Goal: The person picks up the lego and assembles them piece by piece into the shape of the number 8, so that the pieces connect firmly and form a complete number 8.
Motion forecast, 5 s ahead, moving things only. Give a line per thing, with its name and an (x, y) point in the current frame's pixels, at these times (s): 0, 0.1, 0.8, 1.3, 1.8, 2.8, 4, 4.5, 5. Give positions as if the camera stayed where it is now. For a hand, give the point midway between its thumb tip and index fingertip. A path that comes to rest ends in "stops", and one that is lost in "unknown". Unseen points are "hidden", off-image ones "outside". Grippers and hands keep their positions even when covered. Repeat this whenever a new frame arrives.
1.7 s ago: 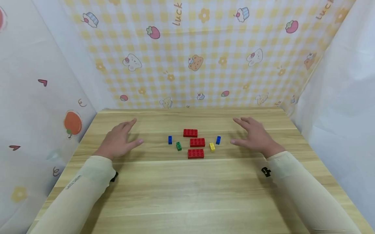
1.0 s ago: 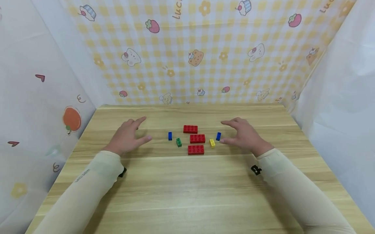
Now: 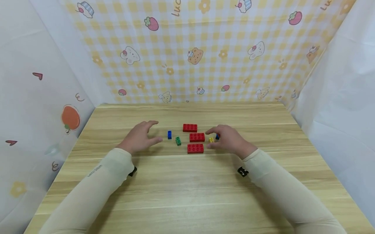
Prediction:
small blue lego brick: (169, 135) (169, 135) (169, 135) (169, 135) (169, 135) (170, 134) (181, 137) (186, 141) (189, 144)
left hand: (157, 131) (158, 131) (163, 132) (163, 133) (166, 134) (168, 135) (179, 138) (184, 144) (188, 147)
right hand: (205, 141) (204, 142) (199, 148) stops

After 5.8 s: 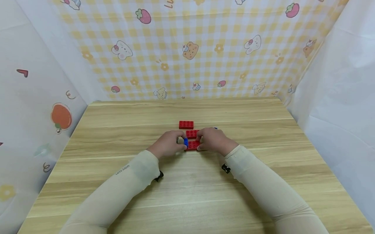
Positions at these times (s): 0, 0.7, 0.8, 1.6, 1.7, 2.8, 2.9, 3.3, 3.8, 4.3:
right hand: (196, 147) (196, 147) (196, 147) (196, 147) (196, 147) (199, 138) (202, 136) (212, 129) (215, 131) (214, 131)

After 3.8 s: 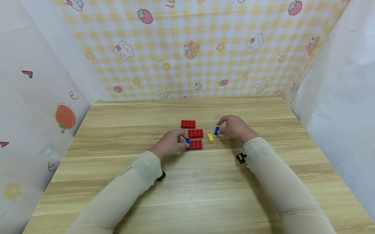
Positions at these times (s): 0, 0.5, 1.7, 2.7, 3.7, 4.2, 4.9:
small blue lego brick: (217, 131) (217, 130) (212, 131) (202, 140) stops
right hand: (217, 130) (216, 131) (210, 133) (200, 142) (198, 143) stops

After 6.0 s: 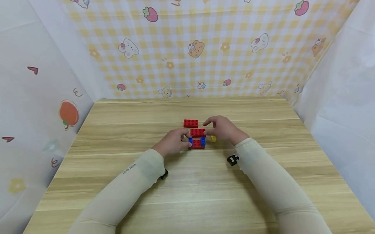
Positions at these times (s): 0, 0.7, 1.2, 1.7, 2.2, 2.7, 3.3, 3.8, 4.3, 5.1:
right hand: (201, 129) (201, 131) (200, 132) (201, 133) (201, 133) (202, 132) (203, 133) (201, 137) (201, 138) (200, 140)

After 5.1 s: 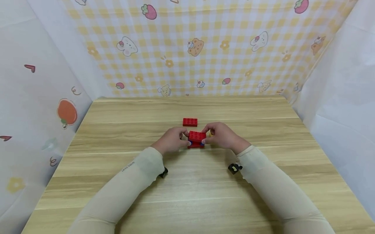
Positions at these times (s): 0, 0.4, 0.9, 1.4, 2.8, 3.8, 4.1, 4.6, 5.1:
left hand: (187, 142) (188, 141) (189, 138) (188, 138) (188, 139) (188, 139) (184, 135) (176, 133) (176, 135)

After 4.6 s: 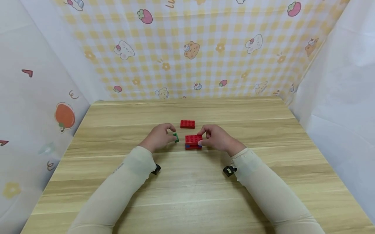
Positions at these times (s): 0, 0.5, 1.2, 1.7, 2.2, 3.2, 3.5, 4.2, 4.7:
small green lego brick: (176, 137) (176, 137) (176, 137) (177, 136) (180, 134) (187, 136) stops
left hand: (173, 135) (174, 137) (174, 139) (175, 138) (178, 135) (185, 137) stops

